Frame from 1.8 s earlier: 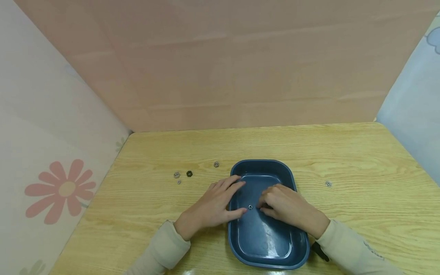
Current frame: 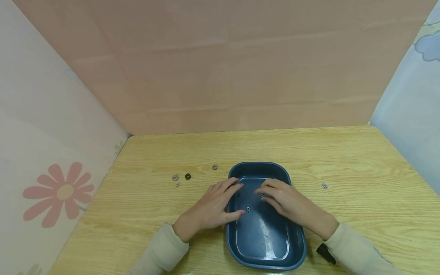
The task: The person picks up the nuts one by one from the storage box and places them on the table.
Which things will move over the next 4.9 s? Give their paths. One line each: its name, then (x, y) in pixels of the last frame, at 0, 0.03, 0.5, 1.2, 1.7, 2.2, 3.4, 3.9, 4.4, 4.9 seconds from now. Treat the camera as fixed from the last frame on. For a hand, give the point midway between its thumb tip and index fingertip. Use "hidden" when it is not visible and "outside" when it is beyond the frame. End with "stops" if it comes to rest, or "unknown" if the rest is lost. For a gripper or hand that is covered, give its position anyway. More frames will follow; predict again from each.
small metal nut: (262, 196) (262, 196) (270, 191) (257, 196) (257, 196) (257, 196) (255, 196) (257, 197) (259, 196) (267, 190)
right hand: (263, 199) (263, 199) (273, 194) (290, 190) (273, 197) (259, 202) (263, 205) (266, 206) (265, 202) (273, 195)

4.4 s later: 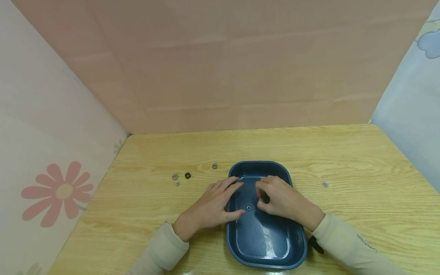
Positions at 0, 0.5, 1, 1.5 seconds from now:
small metal nut: (260, 199) (268, 193) (287, 194) (306, 195)
right hand: (265, 202) (273, 194) (288, 191) (309, 192)

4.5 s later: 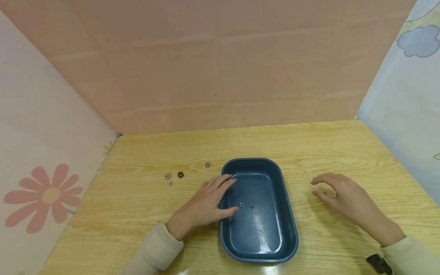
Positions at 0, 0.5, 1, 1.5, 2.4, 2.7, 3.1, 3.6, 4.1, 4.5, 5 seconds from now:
right hand: (319, 191) (307, 190) (297, 185) (278, 191) (254, 200) (249, 203) (245, 206) (244, 207) (246, 210) (246, 211) (249, 204)

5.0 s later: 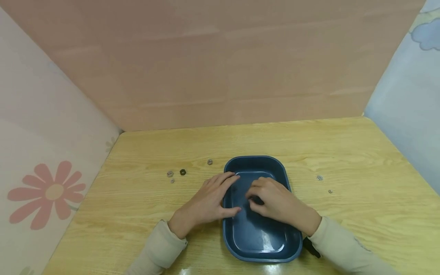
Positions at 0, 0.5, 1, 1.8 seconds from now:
silver hex nut: (249, 199) (267, 192) (286, 190) (316, 191)
right hand: (252, 204) (270, 196) (291, 191) (321, 195)

